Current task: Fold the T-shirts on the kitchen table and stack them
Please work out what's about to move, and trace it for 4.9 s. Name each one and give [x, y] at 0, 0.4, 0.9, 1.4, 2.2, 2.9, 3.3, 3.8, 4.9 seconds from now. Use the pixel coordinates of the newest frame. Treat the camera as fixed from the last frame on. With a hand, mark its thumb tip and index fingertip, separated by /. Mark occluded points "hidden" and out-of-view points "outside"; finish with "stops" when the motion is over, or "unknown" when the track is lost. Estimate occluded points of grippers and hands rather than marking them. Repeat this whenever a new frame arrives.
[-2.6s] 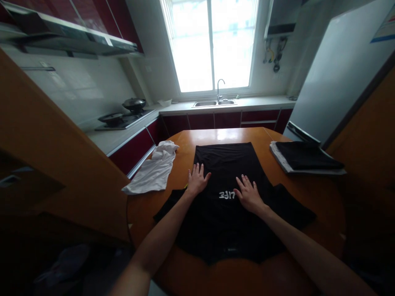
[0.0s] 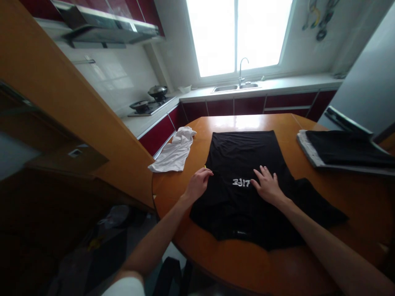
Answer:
left hand: [210, 175]/[215, 176] [217, 174]/[220, 170] [220, 172]/[222, 170] [203, 157]/[208, 154] [220, 172]/[222, 172] [218, 172]/[222, 167] [210, 185]/[214, 175] [219, 181]/[222, 170] [229, 177]/[229, 166]
right hand: [253, 179]/[254, 170] [238, 197]/[234, 195] [227, 213]/[221, 202] [229, 207]/[224, 201] [228, 214]/[223, 208] [229, 216]/[223, 209] [231, 210]/[225, 205] [237, 192]/[233, 193] [243, 182]/[240, 185]

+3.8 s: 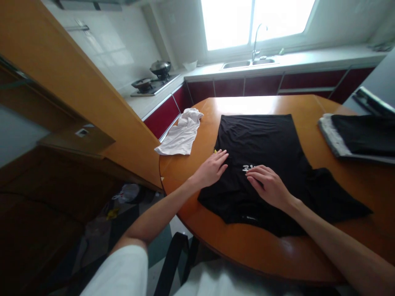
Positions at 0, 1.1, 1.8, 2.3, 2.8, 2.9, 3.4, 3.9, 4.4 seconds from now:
left hand: [228, 165]/[232, 155] [238, 162]/[238, 151] [237, 153]/[235, 140] [235, 153]/[234, 144] [235, 154]/[236, 148] [235, 154]/[236, 149] [212, 140]/[217, 135] [219, 145]/[223, 142] [222, 147]/[226, 145]
right hand: [248, 178]/[244, 179] [255, 168]/[251, 171] [353, 187]/[354, 192] [346, 189]/[348, 193] [271, 187]/[269, 183] [273, 185]/[269, 182] [305, 151]/[298, 150] [284, 161]/[280, 158] [286, 158]/[282, 159]

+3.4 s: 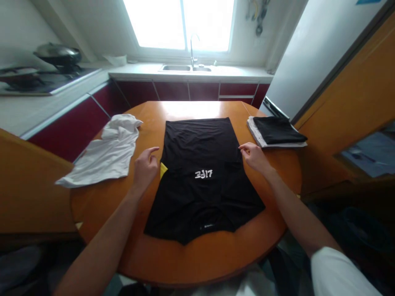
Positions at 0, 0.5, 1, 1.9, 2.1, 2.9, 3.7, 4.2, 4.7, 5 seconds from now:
left hand: [154, 156]/[160, 148] [165, 159]/[170, 155] [169, 160]/[173, 157] [169, 161]/[175, 157] stops
right hand: [241, 151]/[237, 150] [229, 162]/[226, 160] [230, 159]/[227, 160] [243, 150]/[239, 147] [243, 152]/[241, 147] [240, 154]/[244, 146] [222, 172]/[225, 175] [224, 170]/[224, 174] [222, 164]/[224, 153] [220, 162]/[224, 150]

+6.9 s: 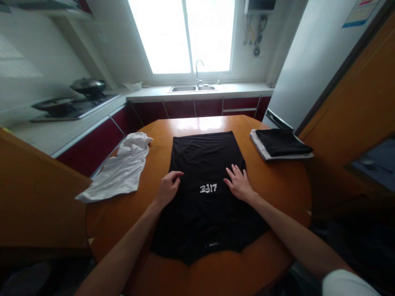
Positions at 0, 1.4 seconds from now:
left hand: [179, 176]/[184, 174] [181, 190]/[184, 188]

